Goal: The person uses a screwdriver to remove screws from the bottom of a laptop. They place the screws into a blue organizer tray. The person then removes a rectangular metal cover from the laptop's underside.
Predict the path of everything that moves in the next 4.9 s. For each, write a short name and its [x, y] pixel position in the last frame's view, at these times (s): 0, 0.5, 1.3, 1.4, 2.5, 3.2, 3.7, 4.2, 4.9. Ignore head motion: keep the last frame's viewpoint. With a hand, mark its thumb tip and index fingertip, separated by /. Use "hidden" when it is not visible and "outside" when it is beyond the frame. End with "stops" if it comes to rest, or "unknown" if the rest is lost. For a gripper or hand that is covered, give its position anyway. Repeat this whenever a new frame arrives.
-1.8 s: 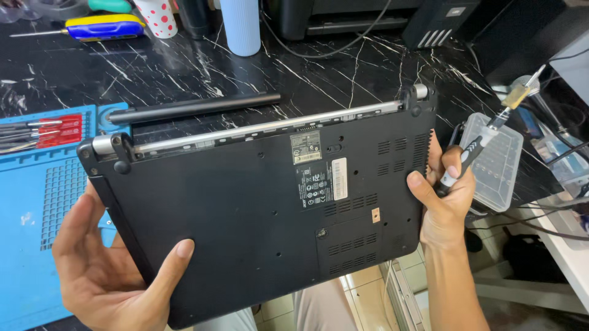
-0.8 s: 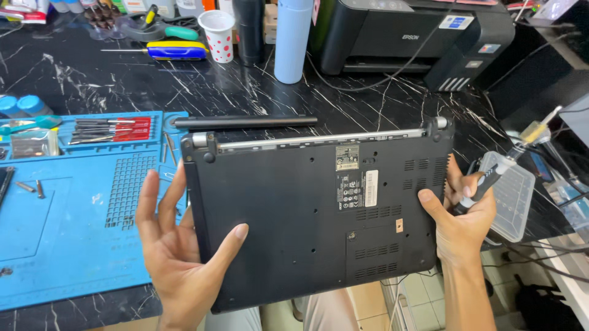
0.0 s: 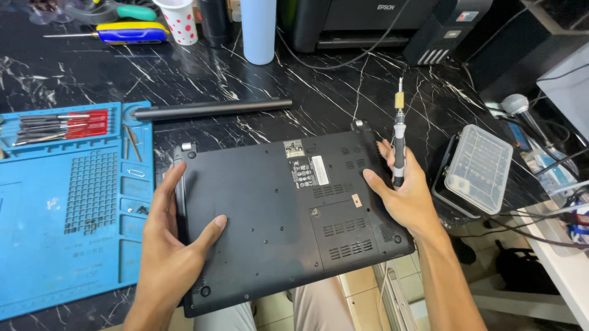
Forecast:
black and silver precision screwdriver: [399, 138] [385, 137] [381, 134] [381, 132] [358, 129] [337, 148] [344, 135] [344, 142] [351, 138]
left hand: [221, 219]/[184, 165] [227, 221]/[198, 164] [325, 160]/[343, 140] [334, 161]/[349, 161] [350, 143]/[346, 155] [345, 144]/[339, 157] [354, 143]/[341, 131] [339, 149]/[349, 146] [354, 148]/[335, 142]
right hand: [368, 172]/[388, 169] [377, 160]/[372, 138] [379, 129]/[396, 120] [379, 125]/[398, 114] [348, 134]/[344, 122] [339, 110]/[325, 99] [353, 107]/[338, 90] [351, 112]/[333, 95] [366, 108]/[353, 93]

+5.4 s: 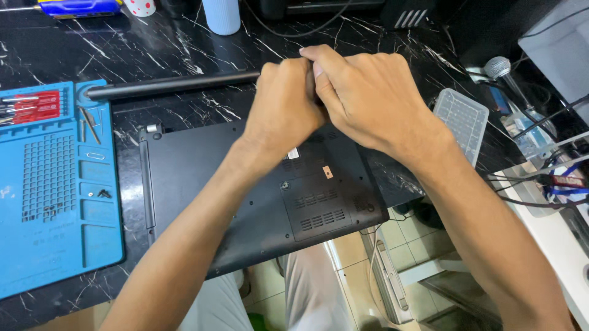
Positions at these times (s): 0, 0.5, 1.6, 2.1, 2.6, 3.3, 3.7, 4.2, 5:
black and silver precision screwdriver: [315, 95] [322, 102] [334, 99] [333, 112] [307, 98] [310, 104] stops
left hand: [308, 95]/[302, 103] [319, 107]/[321, 89] [269, 130]/[283, 112] [300, 173]/[297, 122] [301, 177]/[304, 134] [302, 176]/[303, 127] stops
right hand: [327, 70]/[312, 52] [327, 67]/[312, 53] [331, 86]/[350, 85] [328, 104]/[347, 101] [293, 102]/[312, 89] [311, 100]/[302, 94] [316, 100]/[313, 87] [336, 108]/[317, 91] [338, 107]/[316, 89]

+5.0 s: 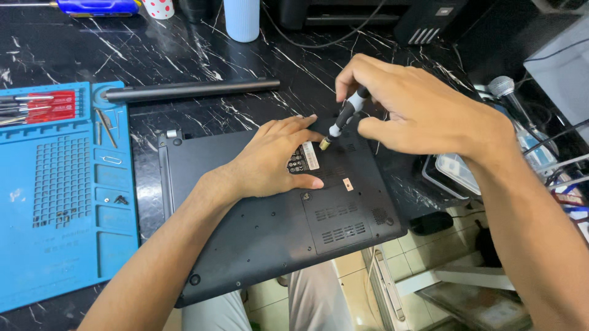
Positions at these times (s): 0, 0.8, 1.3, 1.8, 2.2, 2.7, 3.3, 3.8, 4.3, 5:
black and silver precision screwdriver: [345, 115] [346, 116] [346, 119] [344, 116] [345, 120] [346, 121] [347, 121] [349, 122] [355, 121] [378, 107]
left hand: [321, 187]/[324, 140] [322, 187]/[325, 140] [322, 187]/[324, 139] [322, 186]/[324, 139] [322, 186]/[324, 135] [321, 186]/[325, 135] [323, 186]/[325, 135] [322, 186]/[325, 135] [322, 185]/[320, 126] [295, 145]/[292, 138]
right hand: [371, 124]/[348, 104] [363, 116]/[345, 106] [339, 104]/[349, 101] [358, 122]/[348, 101] [339, 108]/[350, 105] [366, 126]/[353, 109] [361, 130]/[351, 109] [364, 123]/[350, 114] [353, 126]/[355, 101] [394, 104]/[416, 80]

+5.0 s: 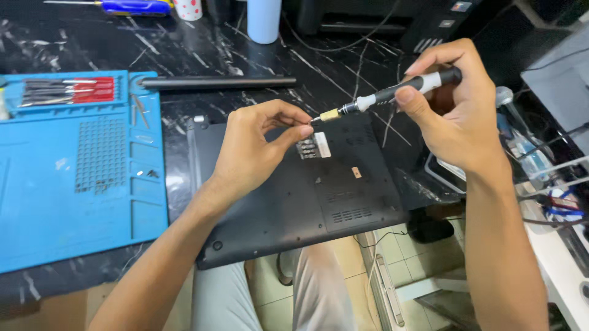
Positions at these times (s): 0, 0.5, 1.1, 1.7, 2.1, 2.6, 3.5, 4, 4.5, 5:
black and silver precision screwdriver: [387, 95] [211, 124] [218, 98] [284, 120] [172, 137] [187, 138] [194, 141] [192, 142] [193, 141] [198, 144]
tiny black screw: [311, 122] [95, 165] [76, 171] [188, 147] [48, 161] [86, 169] [94, 172] hidden hidden hidden
left hand: [311, 129]/[309, 123] [93, 167]/[89, 169] [73, 172]/[69, 176] [181, 148]/[182, 151] [47, 164]/[46, 162] [79, 172]/[87, 171] [86, 176]/[95, 174] [71, 177]/[95, 171] [52, 196]/[108, 178] [45, 193]/[102, 176]
right hand: [400, 90]/[419, 72] [213, 120]/[233, 105] [219, 87]/[249, 75] [291, 113]/[309, 102] [175, 133]/[191, 118] [191, 138]/[204, 122] [200, 141]/[211, 125] [200, 143]/[209, 128] [200, 140]/[210, 127] [205, 145]/[216, 130]

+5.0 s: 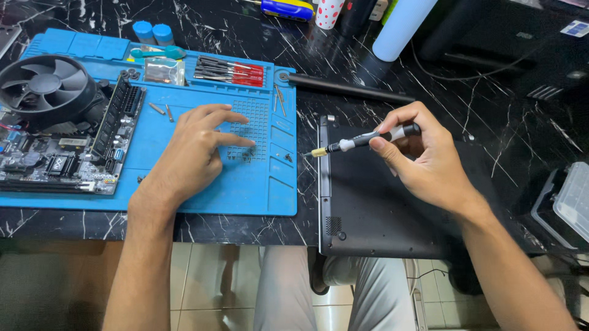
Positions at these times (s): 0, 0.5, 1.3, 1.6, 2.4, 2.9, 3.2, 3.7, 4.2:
black and silver precision screwdriver: [364, 140] [366, 138] [369, 140] [369, 141] [381, 145] [493, 150] [581, 178] [569, 173] [528, 152]
left hand: [207, 152]/[252, 148] [203, 153]/[247, 148] [206, 155]/[249, 151] [204, 153]/[247, 142] [213, 164]/[261, 145] [378, 165]/[397, 145] [441, 200]/[466, 166] [444, 202]/[455, 137] [412, 193]/[409, 130]
right hand: [372, 142]/[386, 131] [373, 141]/[387, 130] [377, 143]/[389, 132] [377, 143]/[390, 132] [389, 147]/[401, 138] [504, 151]/[527, 133] outside [579, 173]/outside [536, 155]/[552, 149]

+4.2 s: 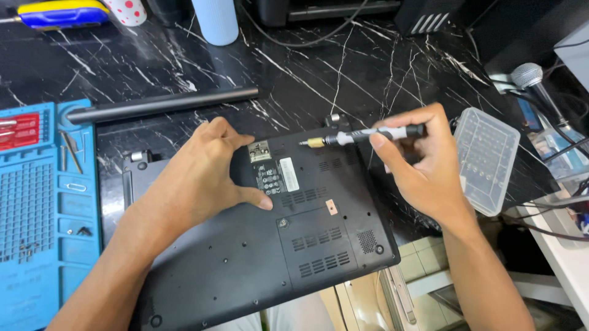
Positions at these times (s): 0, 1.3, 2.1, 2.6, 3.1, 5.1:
black laptop: [258, 232] [259, 228] [264, 223] [253, 221] [251, 220] [259, 240]
black and silver precision screwdriver: [366, 136] [359, 122] [329, 151] [322, 193] [324, 196] [350, 156]
left hand: [267, 214]/[250, 134] [184, 234]/[109, 190] [182, 234]/[144, 197] outside outside [286, 320]/[279, 327]
right hand: [375, 138]/[391, 124] [396, 142]/[355, 162] [330, 183]/[355, 195] [332, 214]/[358, 228] [335, 217]/[360, 229] [358, 170]/[377, 191]

